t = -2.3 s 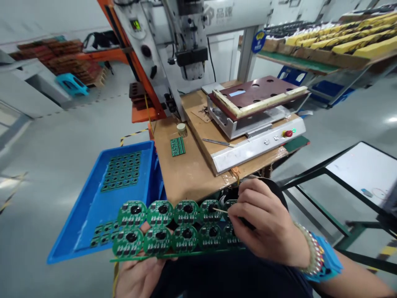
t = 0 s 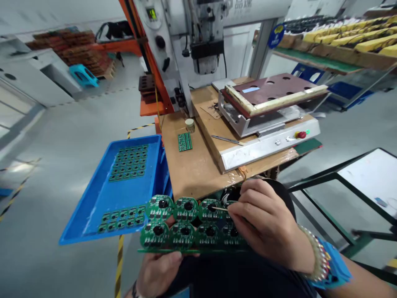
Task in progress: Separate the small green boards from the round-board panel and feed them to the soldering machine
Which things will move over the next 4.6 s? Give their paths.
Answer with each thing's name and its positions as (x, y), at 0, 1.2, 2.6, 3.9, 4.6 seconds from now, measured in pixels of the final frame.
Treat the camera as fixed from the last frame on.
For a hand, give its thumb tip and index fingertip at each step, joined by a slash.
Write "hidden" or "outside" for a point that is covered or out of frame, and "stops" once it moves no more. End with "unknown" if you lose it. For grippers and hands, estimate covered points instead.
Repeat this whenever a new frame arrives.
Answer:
wooden toothpick: (221, 209) (223, 211) (224, 214) (200, 209) (205, 207)
left hand: (178, 253)/(170, 219) (177, 247)/(169, 216) (179, 251)/(171, 218) (186, 252)/(178, 219) (187, 254)/(183, 221)
right hand: (235, 211)/(228, 215) (236, 216)/(230, 219) (237, 217)/(230, 221) (211, 210)/(205, 214) (217, 209)/(211, 213)

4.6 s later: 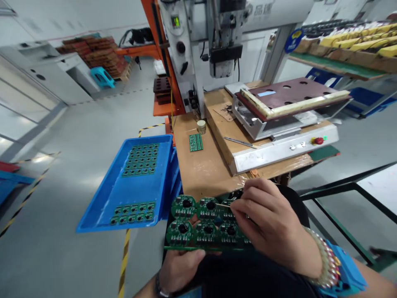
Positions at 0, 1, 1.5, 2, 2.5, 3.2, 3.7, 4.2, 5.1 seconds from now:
wooden toothpick: (225, 205) (224, 208) (225, 213) (225, 213) (218, 227) (215, 223) (214, 228) stops
left hand: (205, 250)/(200, 217) (205, 253)/(197, 218) (204, 251)/(197, 217) (204, 248)/(195, 215) (203, 245)/(196, 206) (204, 245)/(198, 205) (205, 244)/(198, 205) (204, 244)/(195, 205) (202, 245)/(193, 207)
right hand: (236, 208)/(230, 211) (235, 212)/(230, 215) (236, 216)/(232, 221) (236, 216)/(231, 221) (231, 229)/(236, 241) (228, 227)/(222, 230) (226, 230)/(221, 234) (228, 231)/(222, 234) (229, 232)/(233, 243)

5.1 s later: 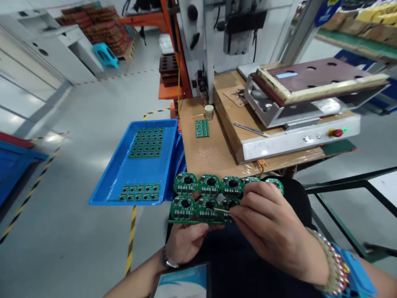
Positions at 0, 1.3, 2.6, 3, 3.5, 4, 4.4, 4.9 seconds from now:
wooden toothpick: (223, 210) (225, 209) (224, 212) (248, 205) (242, 208) (243, 209) (242, 208) (241, 206)
left hand: (207, 224)/(200, 189) (207, 224)/(201, 195) (205, 221)/(199, 188) (199, 221)/(190, 195) (201, 223)/(188, 190) (201, 221)/(188, 190) (200, 222)/(187, 191) (203, 221)/(191, 191)
right hand: (237, 214)/(240, 224) (236, 210)/(235, 219) (239, 214)/(231, 216) (267, 210)/(257, 209) (258, 211)/(250, 212) (262, 214)/(253, 213) (259, 212)/(250, 212) (258, 209)/(248, 211)

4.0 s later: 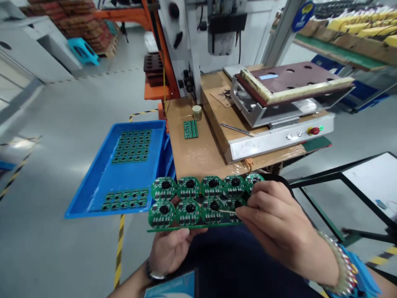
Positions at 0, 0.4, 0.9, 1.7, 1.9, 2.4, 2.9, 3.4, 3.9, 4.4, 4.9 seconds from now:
wooden toothpick: (229, 212) (228, 211) (227, 208) (234, 207) (234, 204) (230, 206) (233, 209) (228, 210) (233, 208) (229, 208) (232, 211)
right hand: (247, 215)/(239, 215) (245, 213)/(236, 214) (243, 211)/(234, 213) (251, 210)/(241, 209) (251, 206)/(242, 207) (248, 210)/(239, 211) (248, 212)/(239, 214) (243, 213)/(236, 214) (249, 211)/(241, 215) (245, 209)/(237, 213) (247, 214)/(239, 216)

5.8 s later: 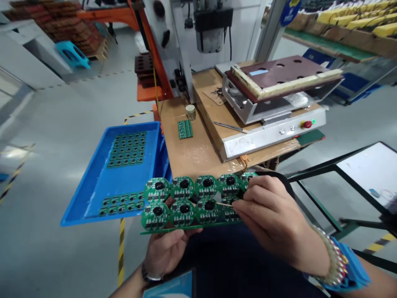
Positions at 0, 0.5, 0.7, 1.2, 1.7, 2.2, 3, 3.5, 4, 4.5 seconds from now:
green panel of ten round circuit boards: (207, 197) (204, 196) (203, 197) (199, 196) (197, 195) (197, 196) (200, 198) (199, 198) stops
wooden toothpick: (225, 204) (224, 214) (228, 224) (244, 202) (246, 203) (247, 203) (239, 204) (239, 206) (243, 205) (246, 203)
left hand: (182, 227)/(169, 198) (181, 225)/(168, 200) (181, 226)/(167, 200) (177, 229)/(161, 200) (175, 230)/(162, 200) (176, 229)/(163, 201) (176, 228)/(163, 202) (175, 229)/(161, 204) (172, 228)/(162, 201) (170, 228)/(163, 201)
right hand: (241, 207)/(234, 211) (241, 216)/(233, 220) (250, 230)/(236, 228) (265, 211)/(253, 208) (264, 211)/(254, 208) (265, 211)/(255, 208) (258, 212)/(248, 211) (258, 211)/(248, 209) (263, 211)/(252, 210) (266, 207)/(258, 211)

